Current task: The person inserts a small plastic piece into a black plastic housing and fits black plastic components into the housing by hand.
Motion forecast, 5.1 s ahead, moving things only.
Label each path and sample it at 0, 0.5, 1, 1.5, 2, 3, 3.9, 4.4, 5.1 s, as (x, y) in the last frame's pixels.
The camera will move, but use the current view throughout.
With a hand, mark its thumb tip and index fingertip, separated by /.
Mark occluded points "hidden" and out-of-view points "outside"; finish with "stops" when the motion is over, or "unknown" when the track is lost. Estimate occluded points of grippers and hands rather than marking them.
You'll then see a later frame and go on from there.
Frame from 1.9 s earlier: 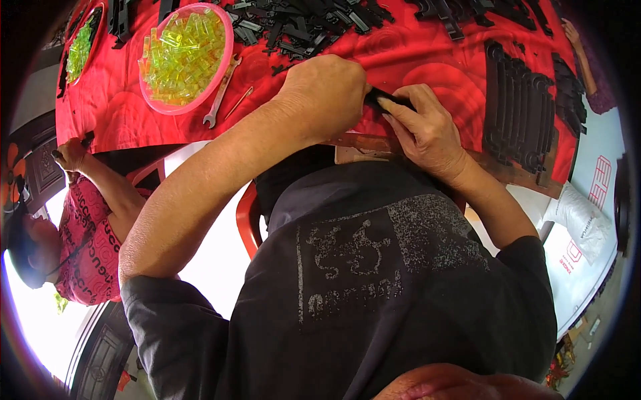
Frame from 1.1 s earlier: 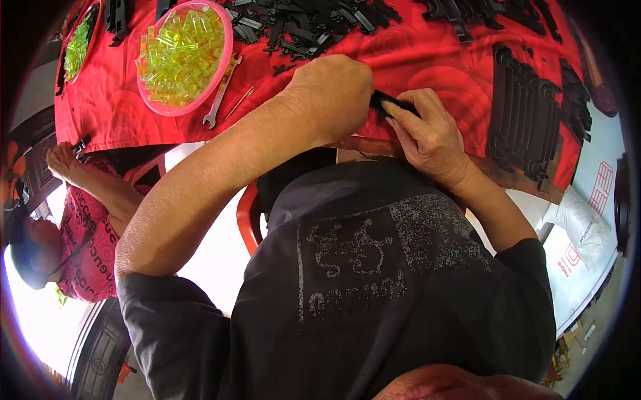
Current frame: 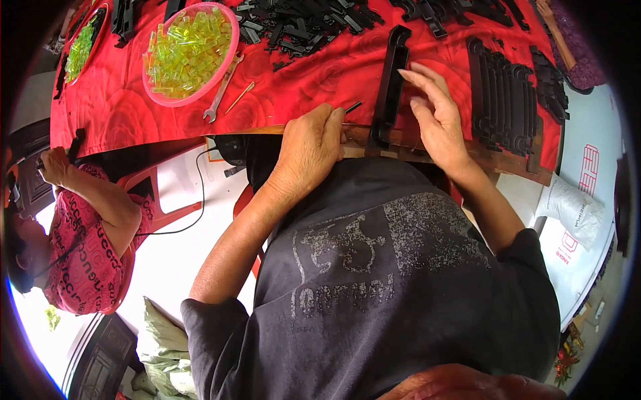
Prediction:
long black plastic housing: (389, 88) (379, 96) (379, 109) (378, 108) (378, 111) (381, 111) (377, 114) stops
thin black rod tool: (349, 109) (347, 115) (354, 120) (354, 121) (361, 123) hidden hidden hidden hidden
left hand: (340, 112)/(334, 132) (337, 119)/(331, 127) (346, 129)/(340, 124) (345, 125)/(330, 126) (336, 132)/(336, 124) (358, 137)/(342, 124) (355, 124)/(335, 124) (354, 127)/(335, 128) (355, 130)/(334, 133)
right hand: (413, 106)/(403, 70) (403, 91)/(384, 69) (401, 112)/(398, 91) (400, 111)/(394, 90) (398, 115)/(398, 102) (400, 112)/(396, 106) (395, 117)/(393, 108) stops

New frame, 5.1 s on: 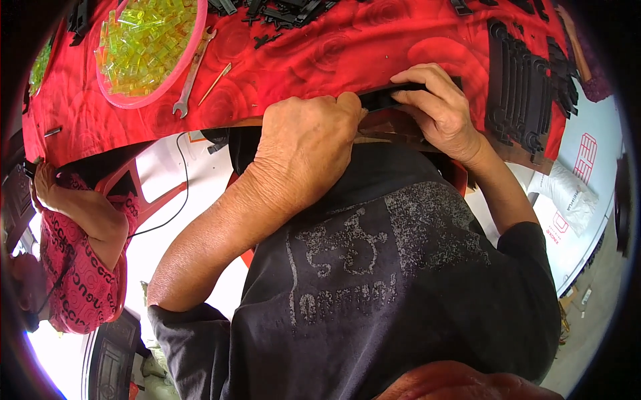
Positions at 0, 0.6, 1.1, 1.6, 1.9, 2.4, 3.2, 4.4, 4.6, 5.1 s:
long black plastic housing: (383, 98) (382, 99) (381, 100) (379, 101) (379, 100) (378, 101) (380, 102) (376, 100) (381, 96) (531, 79)
thin black rod tool: hidden (367, 114) (363, 116) (363, 116) (365, 115) (366, 115) (368, 117) hidden hidden (342, 66)
left hand: (358, 118)/(333, 121) (356, 120)/(335, 122) (347, 124)/(329, 128) (350, 123)/(331, 126) (351, 123)/(332, 128) (351, 123)/(331, 129) (355, 125)/(336, 135) (352, 117)/(330, 131) (350, 104)/(327, 121) (328, 78)/(308, 102)
right hand: (401, 104)/(403, 94) (397, 108)/(397, 97) (394, 111)/(392, 101) (392, 111)/(392, 100) (392, 110)/(393, 100) (393, 111)/(393, 100) (395, 111)/(394, 101) (391, 112)/(389, 102) (394, 110)/(393, 100) (530, 87)/(537, 90)

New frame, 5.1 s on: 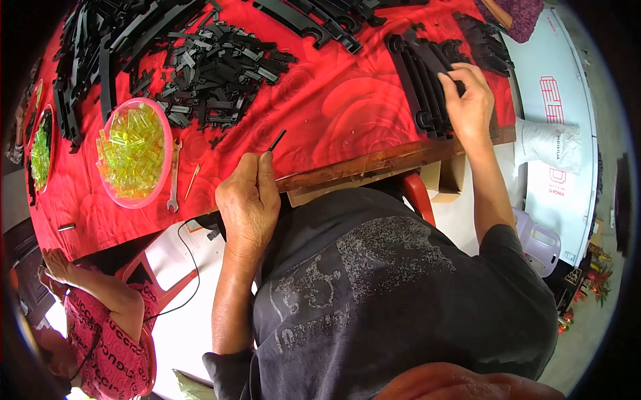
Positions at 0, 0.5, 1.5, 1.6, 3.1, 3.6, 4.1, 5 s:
thin black rod tool: (274, 143) (250, 142) (249, 145) (250, 145) (250, 145) (250, 146) (223, 153) (220, 168)
long black plastic housing: (290, 18) (290, 18) (280, 17) (282, 18) (313, 71) (316, 70) (297, 120) (292, 128)
left hand: (267, 156)/(259, 178) (248, 153)/(246, 168) (247, 156)/(245, 161) (246, 156)/(245, 161) (250, 154)/(246, 161) (256, 151)/(250, 158) (231, 153)/(223, 148) (154, 149)/(146, 145)
right hand: (443, 76)/(450, 74) (446, 70)/(456, 69) (317, 40)/(308, 24) (320, 43)/(309, 26) (336, 103)/(343, 75) (346, 92)/(338, 71) (342, 124)/(327, 110) (325, 132)/(316, 116)

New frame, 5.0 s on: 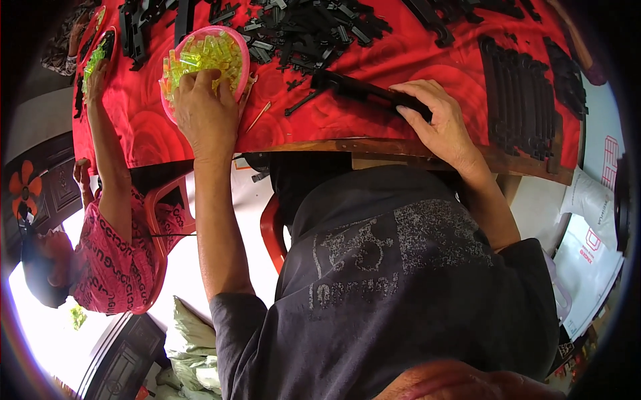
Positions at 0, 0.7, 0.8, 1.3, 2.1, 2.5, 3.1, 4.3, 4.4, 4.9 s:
long black plastic housing: (373, 92) (370, 89) (371, 91) (375, 103) (369, 117) (360, 110) (375, 113) (401, 114) (403, 113) (406, 112)
small yellow-green plastic vial: hidden (279, 62) (321, 79) (370, 106) (364, 117) hidden hidden hidden hidden hidden
left hand: (224, 79)/(215, 74) (271, 78)/(269, 73) (304, 87)/(306, 79) (351, 104)/(364, 96) (352, 122)/(359, 105) (357, 135)/(354, 120) (367, 135)/(366, 111) (393, 150)/(388, 111) (395, 151)/(389, 111) (393, 156)/(395, 113)
right hand: (403, 107)/(398, 88) (402, 102)/(391, 84) (403, 103)/(390, 85) (401, 112)/(387, 90) (380, 138)/(374, 100) (376, 140)/(370, 101) (377, 140)/(375, 100) (404, 145)/(399, 114) (405, 144)/(400, 114) (409, 142)/(403, 114)

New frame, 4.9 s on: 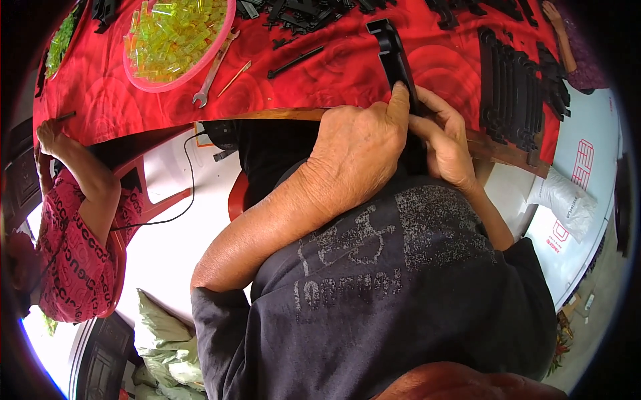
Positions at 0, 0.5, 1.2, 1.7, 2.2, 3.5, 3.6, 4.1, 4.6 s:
left hand: (388, 132)/(395, 86) (389, 138)/(399, 98) (399, 132)/(399, 115) (396, 130)/(396, 121) (393, 124)/(392, 101) (398, 125)/(396, 84) (400, 126)/(396, 84) (395, 124)/(390, 88) (397, 121)/(394, 88)
right hand: (405, 118)/(399, 90) (411, 114)/(403, 91) (412, 121)/(405, 92) (405, 125)/(402, 89) (406, 124)/(401, 86) (410, 120)/(402, 88) (417, 111)/(402, 87) (413, 107)/(400, 87) (410, 111)/(405, 87)

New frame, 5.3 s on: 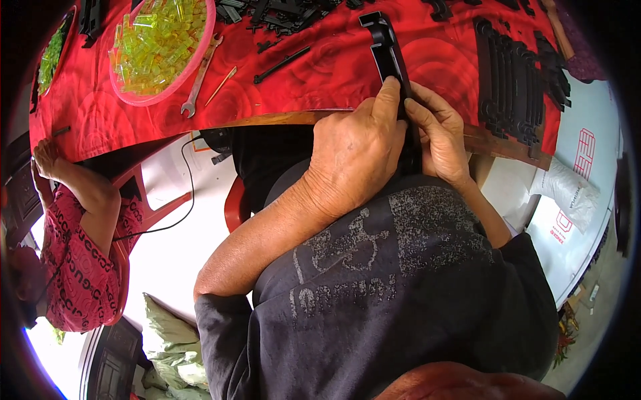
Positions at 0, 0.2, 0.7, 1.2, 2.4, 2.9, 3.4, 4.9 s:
long black plastic housing: (401, 86) (397, 86) (397, 86) (404, 82) (407, 79) (406, 82) (408, 82) (416, 82)
left hand: (396, 125)/(390, 84) (398, 136)/(391, 95) (399, 133)/(392, 97) (396, 130)/(396, 90) (390, 134)/(397, 79) (392, 138)/(401, 95) (395, 130)/(399, 79) (396, 137)/(405, 87)
right hand: (405, 106)/(398, 83) (408, 100)/(399, 81) (405, 96)/(394, 83) (417, 84)/(402, 70) (426, 78)/(395, 70) (424, 77)/(393, 71) (424, 79)/(395, 69) (432, 79)/(405, 66)

